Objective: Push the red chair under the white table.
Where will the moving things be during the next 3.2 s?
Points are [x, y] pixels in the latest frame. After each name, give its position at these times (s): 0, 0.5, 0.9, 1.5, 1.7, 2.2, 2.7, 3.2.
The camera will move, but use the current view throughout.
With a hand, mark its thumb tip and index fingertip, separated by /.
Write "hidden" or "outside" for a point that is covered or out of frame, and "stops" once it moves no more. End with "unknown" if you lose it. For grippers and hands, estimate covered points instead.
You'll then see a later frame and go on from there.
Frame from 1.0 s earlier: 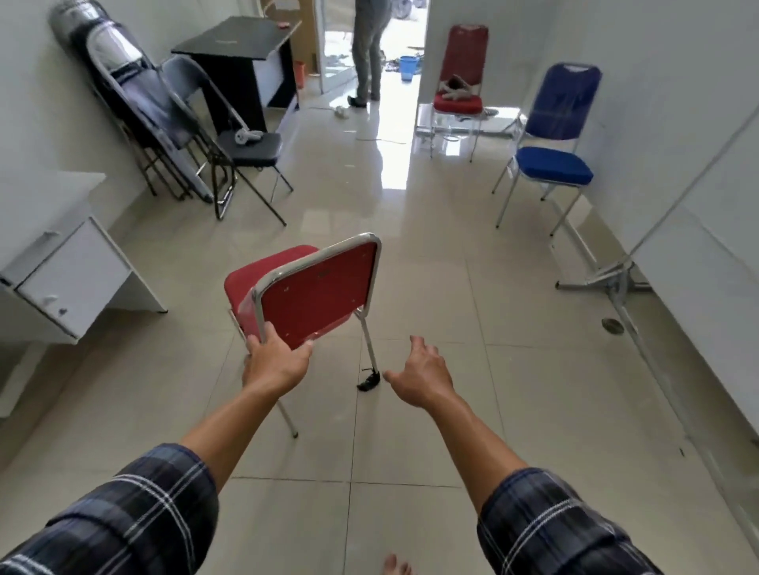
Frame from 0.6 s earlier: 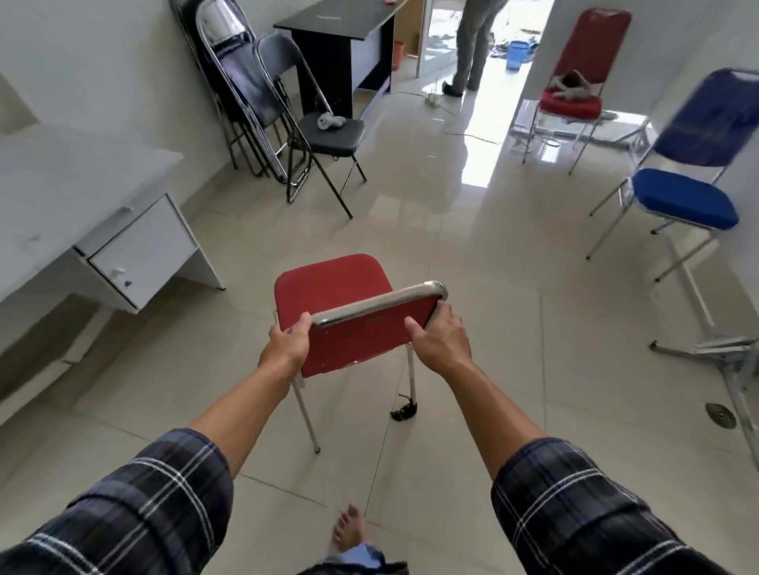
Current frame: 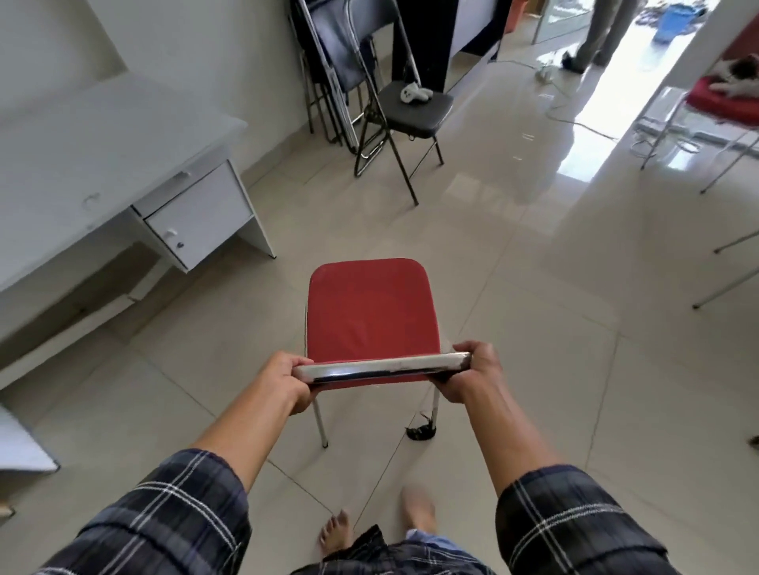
red padded chair with chrome frame: [374, 336] [380, 321] [289, 318] [64, 338] [5, 353] outside outside outside
left hand: [320, 372]/[317, 368] [317, 362]/[313, 355] [230, 369]/[223, 364] [7, 406]/outside outside outside outside outside
right hand: [446, 353]/[439, 351] [446, 342]/[442, 338] [355, 318]/[358, 318] [142, 316]/[160, 317] [89, 322]/[108, 325] outside/[4, 312] outside outside

